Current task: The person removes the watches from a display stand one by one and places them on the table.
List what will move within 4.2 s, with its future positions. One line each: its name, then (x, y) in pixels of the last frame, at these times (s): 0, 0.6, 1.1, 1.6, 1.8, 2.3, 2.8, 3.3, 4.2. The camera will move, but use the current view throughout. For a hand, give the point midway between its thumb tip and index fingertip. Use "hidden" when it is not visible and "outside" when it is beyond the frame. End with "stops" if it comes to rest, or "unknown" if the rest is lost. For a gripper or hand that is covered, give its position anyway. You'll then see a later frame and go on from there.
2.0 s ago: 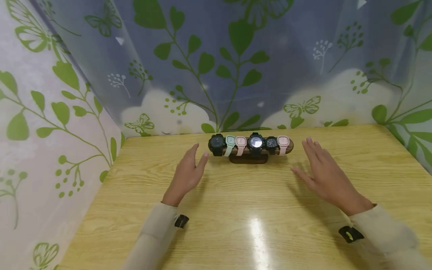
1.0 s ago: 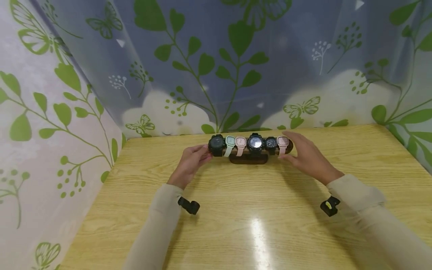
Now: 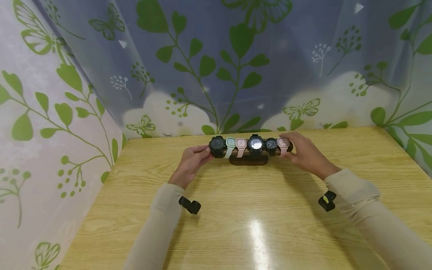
pale pink square watch: (283, 144) (284, 144) (297, 145) (301, 160) (293, 168) (266, 177) (247, 179) (232, 180) (231, 181)
right hand: (277, 145) (276, 145) (288, 146) (292, 159) (285, 165) (262, 174) (244, 176) (234, 176) (244, 175)

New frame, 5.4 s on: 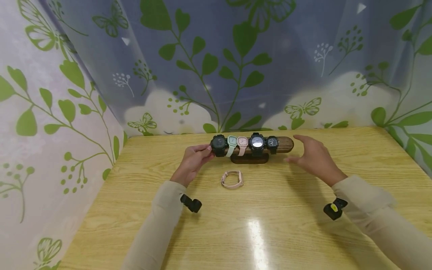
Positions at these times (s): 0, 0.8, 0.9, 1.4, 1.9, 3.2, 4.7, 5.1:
slim black watch: (273, 143) (272, 144) (272, 144) (273, 143) (282, 144) (297, 158) (260, 176) (257, 177)
right hand: (285, 147) (267, 144) (267, 144) (268, 145) (276, 145) (291, 155) (262, 173) (259, 175)

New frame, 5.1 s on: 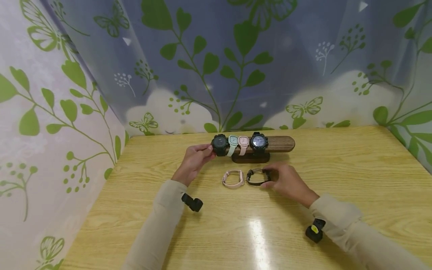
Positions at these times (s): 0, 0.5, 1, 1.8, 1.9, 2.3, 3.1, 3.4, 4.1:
chunky black watch with shiny face: (259, 142) (259, 142) (259, 142) (259, 142) (259, 142) (259, 142) (259, 142) (266, 142) (287, 141)
right hand: (260, 175) (260, 175) (276, 168) (282, 144) (278, 143) (262, 143) (255, 143) (262, 142) (281, 141)

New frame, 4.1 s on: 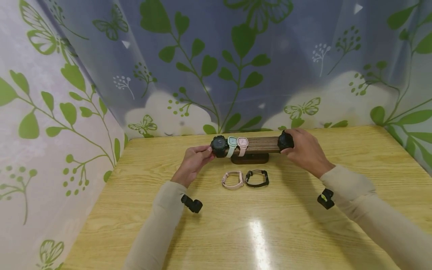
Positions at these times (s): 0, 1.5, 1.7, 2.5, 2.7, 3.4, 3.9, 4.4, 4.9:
chunky black watch with shiny face: (286, 142) (292, 168) (289, 169) (283, 173) (281, 174) stops
right hand: (280, 142) (289, 163) (288, 164) (283, 169) (282, 170) (284, 160) (287, 145) (287, 142) (287, 141)

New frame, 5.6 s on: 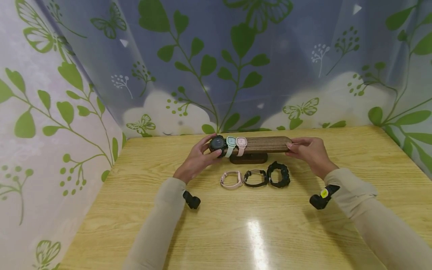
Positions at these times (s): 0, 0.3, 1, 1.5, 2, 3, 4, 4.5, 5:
chunky black watch with dark face: (217, 145) (214, 145) (202, 148) (200, 157) (214, 171) (271, 197) (285, 204) stops
left hand: (218, 142) (214, 143) (204, 146) (203, 155) (219, 168) (273, 193) (288, 201) (284, 202) (267, 181)

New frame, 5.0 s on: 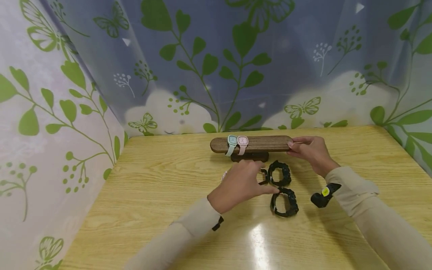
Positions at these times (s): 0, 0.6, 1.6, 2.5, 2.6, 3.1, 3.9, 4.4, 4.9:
mint green square watch: (232, 142) (232, 142) (232, 141) (226, 142) (224, 142) (218, 142) (205, 146) (210, 155) (226, 171)
left hand: (268, 180) (234, 153) (233, 144) (227, 145) (226, 145) (220, 145) (209, 148) (212, 158) (228, 173)

